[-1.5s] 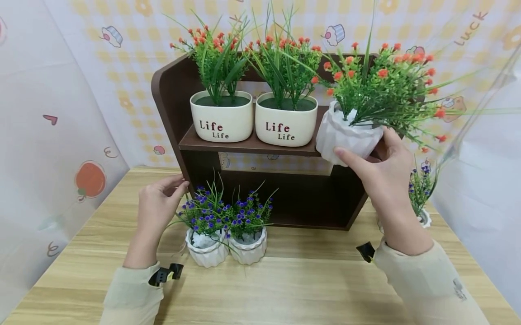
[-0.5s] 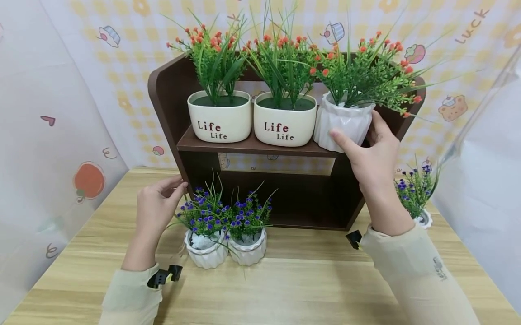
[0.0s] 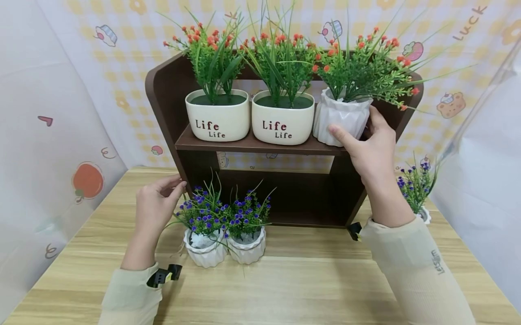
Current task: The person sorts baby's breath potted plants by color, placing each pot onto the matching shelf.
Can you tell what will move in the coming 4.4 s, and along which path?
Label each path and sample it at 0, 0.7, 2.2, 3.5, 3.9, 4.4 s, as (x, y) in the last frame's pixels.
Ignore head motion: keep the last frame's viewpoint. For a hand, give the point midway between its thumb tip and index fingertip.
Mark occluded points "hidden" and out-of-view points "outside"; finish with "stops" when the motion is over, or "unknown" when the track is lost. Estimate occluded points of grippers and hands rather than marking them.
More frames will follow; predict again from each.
right hand: (347, 110) (353, 117) (303, 211) (256, 234) (251, 236) (247, 237)

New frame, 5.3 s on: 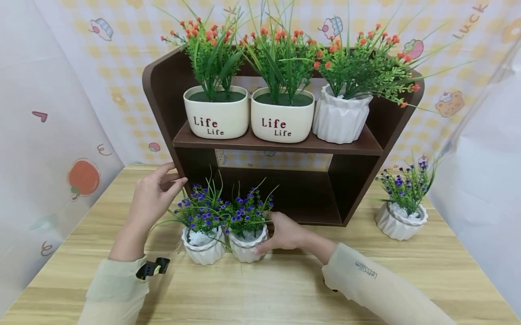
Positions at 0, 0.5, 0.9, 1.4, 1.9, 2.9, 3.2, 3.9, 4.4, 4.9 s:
purple flowers in white ribbed pot: (248, 232) (259, 225) (265, 217) (264, 204) (257, 195) (241, 193) stops
right hand: (249, 236) (258, 233) (264, 225) (264, 210) (258, 198) (240, 195) (239, 195) (240, 193) (250, 195) (247, 213)

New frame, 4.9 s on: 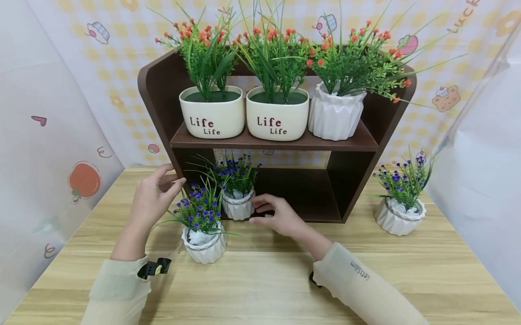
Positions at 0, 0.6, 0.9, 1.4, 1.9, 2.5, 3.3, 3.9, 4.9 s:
purple flowers in white ribbed pot: (203, 232) (203, 232) (203, 232) (202, 232) (201, 232) (203, 232) (220, 237) (242, 237) (281, 212)
right hand: (246, 212) (219, 231) (215, 229) (208, 235) (202, 233) (204, 235) (220, 239) (242, 236) (281, 215)

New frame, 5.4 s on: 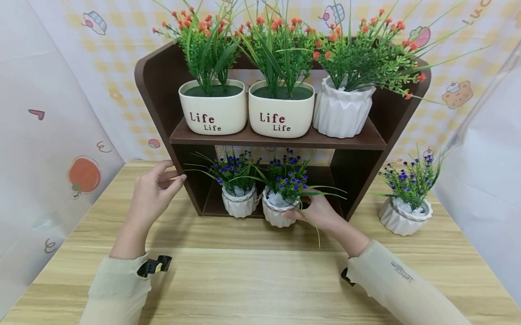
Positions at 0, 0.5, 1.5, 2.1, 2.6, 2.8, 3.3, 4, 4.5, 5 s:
right hand: (282, 200) (279, 196) (280, 191) (295, 199) (322, 213) (341, 219) (397, 229) (430, 218) (419, 210) (412, 209)

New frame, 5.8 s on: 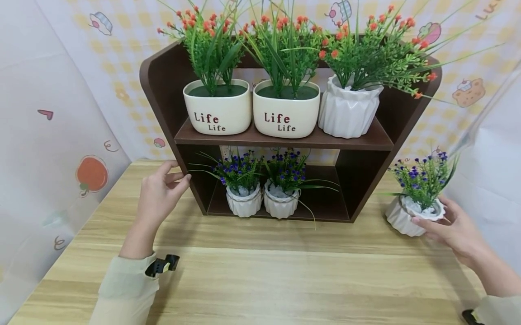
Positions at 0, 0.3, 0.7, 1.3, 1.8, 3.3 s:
purple flowers in white ribbed pot: (419, 206) (423, 211) (419, 226) (385, 234) (353, 224) (325, 194)
right hand: (425, 206) (428, 214) (425, 229) (391, 237) (360, 225) (327, 193)

